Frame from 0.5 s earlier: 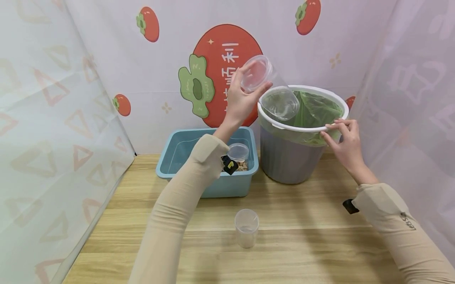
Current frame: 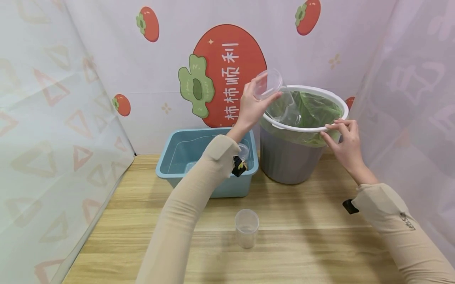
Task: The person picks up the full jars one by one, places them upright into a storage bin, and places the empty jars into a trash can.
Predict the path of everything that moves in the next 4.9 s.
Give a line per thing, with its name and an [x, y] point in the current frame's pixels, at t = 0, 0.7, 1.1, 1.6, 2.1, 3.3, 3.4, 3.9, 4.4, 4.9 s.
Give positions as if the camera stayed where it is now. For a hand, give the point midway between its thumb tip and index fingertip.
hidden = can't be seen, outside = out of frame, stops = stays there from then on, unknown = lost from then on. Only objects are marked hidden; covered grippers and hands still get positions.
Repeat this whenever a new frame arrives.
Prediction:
empty clear plastic jar: [280, 100] [305, 126] stops
left hand: [275, 82] [276, 120] [271, 137] [265, 159] [256, 178] [250, 217] [250, 219] [252, 226] [252, 227] [252, 217]

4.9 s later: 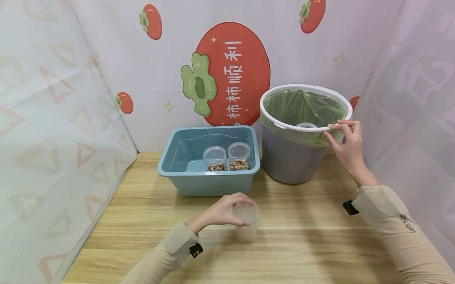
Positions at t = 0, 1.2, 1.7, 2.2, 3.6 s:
empty clear plastic jar: [247, 221] [252, 173] [256, 142] [266, 105] [285, 111]
left hand: [253, 217] [257, 162] [262, 127] [270, 84] [279, 110]

